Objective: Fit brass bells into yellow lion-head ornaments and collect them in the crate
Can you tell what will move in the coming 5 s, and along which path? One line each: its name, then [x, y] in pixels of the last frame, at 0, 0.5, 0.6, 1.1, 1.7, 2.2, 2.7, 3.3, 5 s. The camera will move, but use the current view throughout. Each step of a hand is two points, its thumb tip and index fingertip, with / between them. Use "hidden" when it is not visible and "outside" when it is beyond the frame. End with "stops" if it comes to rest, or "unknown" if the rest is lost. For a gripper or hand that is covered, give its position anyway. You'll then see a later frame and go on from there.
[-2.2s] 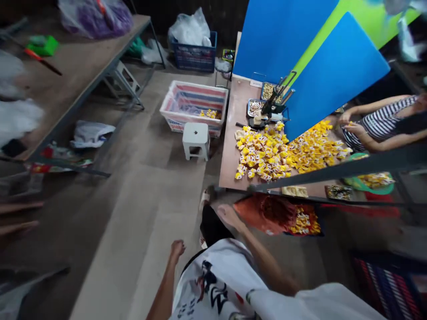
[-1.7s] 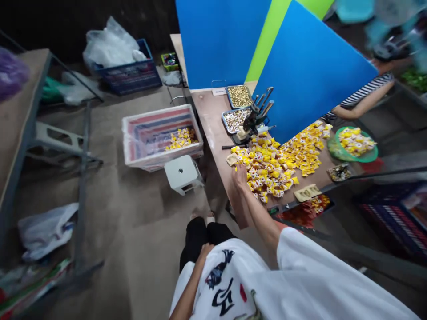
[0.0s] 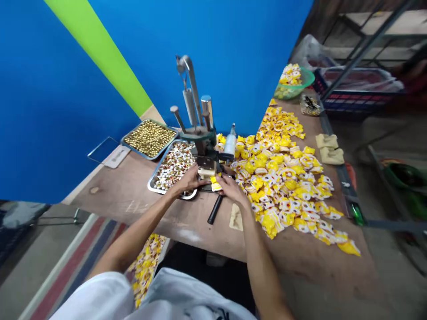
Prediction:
yellow lion-head ornament: [216, 184] [207, 201] [203, 203] [198, 209] [195, 212] [195, 211] [195, 209] [195, 207] [195, 205]
beige holder block: [237, 218] [237, 218] [237, 218] [237, 218] [237, 218] [237, 218] [231, 231] [200, 240] [193, 239]
press lever with white sleeve: [230, 144] [230, 144] [230, 144] [230, 144] [230, 144] [230, 144] [230, 144] [230, 144] [210, 209]
left hand: [210, 183]/[209, 171] [202, 199]/[208, 185] [200, 202]/[207, 189] [187, 219]/[189, 198] [203, 229]/[193, 211] [200, 216]/[190, 208] [201, 215]/[192, 206] [202, 210]/[193, 203] [202, 206]/[192, 206]
right hand: [215, 177]/[213, 175] [204, 196]/[206, 194] [203, 199]/[207, 194] [200, 202]/[209, 198] [203, 217]/[205, 208] [220, 205]/[223, 194] [221, 245]/[223, 231] [201, 248]/[203, 232] [198, 239]/[195, 200]

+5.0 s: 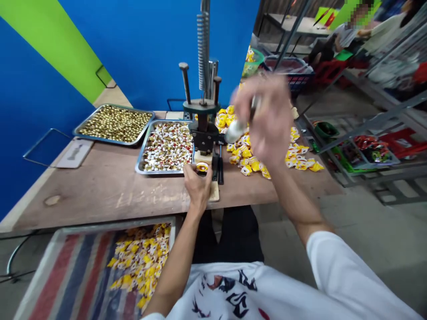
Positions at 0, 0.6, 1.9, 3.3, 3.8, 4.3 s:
yellow lion-head ornament: [202, 168] [207, 192] [206, 192] [208, 196] stops
small black-handled hammer: [221, 167] [221, 167] [221, 167] [221, 167] [221, 166] [232, 163]
left hand: [208, 167]/[198, 169] [202, 180]/[196, 190] [174, 166]/[173, 166] [205, 188]/[199, 191] stops
right hand: [251, 121]/[220, 126] [212, 202]/[210, 184] [212, 197]/[204, 185] [201, 185]/[202, 188] [222, 166]/[222, 157] [224, 163]/[226, 165]

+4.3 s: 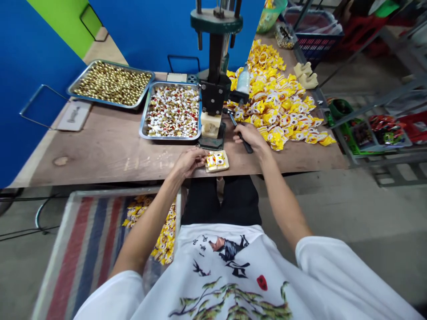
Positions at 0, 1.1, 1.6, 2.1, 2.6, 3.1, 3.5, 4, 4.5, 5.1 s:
yellow lion-head ornament: [215, 161] [214, 159] [214, 159] [214, 159] [216, 161] [219, 158] [217, 158] [202, 158] [90, 147] [94, 146]
yellow lion-head ornament: hidden hidden hidden hidden hidden hidden hidden [252, 140] [231, 147] [208, 142]
small black-handled hammer: [240, 132] [247, 156] stops
left hand: [208, 154]/[205, 154] [187, 137]/[185, 139] [130, 99]/[131, 98] [137, 104]/[131, 105] [204, 169]/[210, 170] [202, 171]/[211, 171] [213, 167]/[205, 164] [202, 163]/[195, 165] [105, 152]/[73, 156] [217, 153]/[205, 141]
right hand: [232, 130]/[234, 132] [250, 161]/[242, 148] [246, 157]/[239, 142] [244, 156]/[239, 147] [217, 165]/[212, 153] [218, 162]/[213, 153] [224, 160]/[218, 148] [250, 143]/[256, 136] [235, 146]/[234, 141] [215, 132]/[212, 137]

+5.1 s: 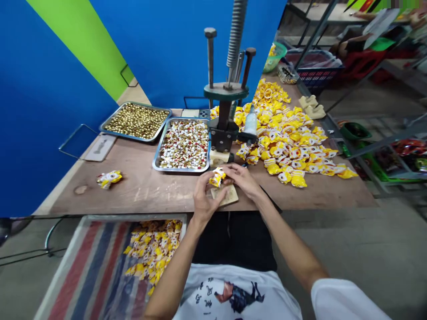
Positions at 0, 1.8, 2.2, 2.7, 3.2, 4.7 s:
yellow lion-head ornament: [217, 177] [217, 166] [217, 167] [217, 167] [213, 169] [224, 192]
press lever with white sleeve: [251, 124] [257, 113] [274, 128] [244, 154] [253, 125] [253, 125]
left hand: [226, 188]/[214, 176] [225, 168]/[217, 167] [226, 167]/[214, 167] [226, 168]/[214, 165] [217, 168]/[205, 172] [191, 158]/[192, 161]
right hand: [224, 169]/[221, 170] [287, 33]/[260, 71] [365, 1]/[281, 88] [212, 208]/[227, 205] [263, 93]/[260, 89] [245, 193]/[240, 192]

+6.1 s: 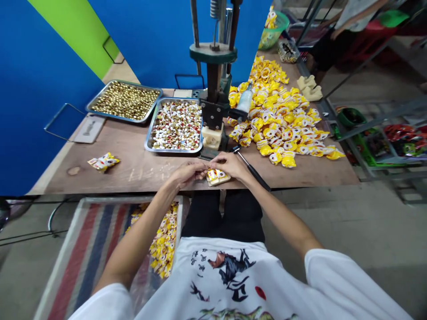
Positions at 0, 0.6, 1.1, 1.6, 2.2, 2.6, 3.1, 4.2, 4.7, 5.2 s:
yellow lion-head ornament: [216, 175] [216, 174] [217, 174] [215, 174] [215, 174] [216, 173] [217, 172] [128, 172] [104, 159] [104, 159]
yellow lion-head ornament: hidden hidden hidden hidden hidden hidden hidden [240, 166] [214, 174] [212, 172]
right hand: [208, 164]/[209, 166] [250, 172]/[245, 159] [257, 171]/[247, 156] [254, 168]/[249, 158] [249, 168]/[245, 158] [223, 177]/[219, 166] [222, 175]/[219, 167] [239, 160]/[242, 157] [208, 166]/[211, 163] [215, 176]/[213, 166]

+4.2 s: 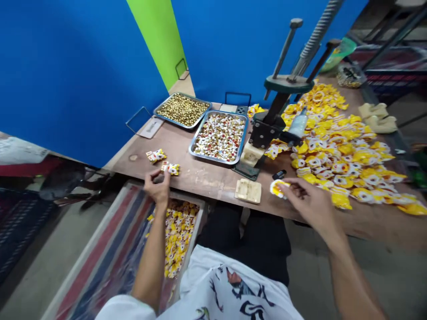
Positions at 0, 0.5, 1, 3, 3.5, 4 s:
yellow lion-head ornament: [171, 168] [157, 153] stops
yellow lion-head ornament: [279, 188] [248, 189] [247, 187] [245, 162] [248, 183] [250, 185]
press lever with white sleeve: [298, 124] [298, 124] [298, 124] [296, 152] [298, 124] [298, 124]
left hand: [164, 169]/[158, 171] [154, 158]/[142, 160] [245, 197]/[244, 180] [254, 161]/[243, 158] [245, 176]/[236, 178] [246, 186]/[239, 191]
right hand: [280, 182]/[282, 179] [243, 180]/[246, 177] [250, 192]/[249, 181] [262, 178]/[270, 174] [281, 165]/[288, 146] [256, 192]/[257, 178]

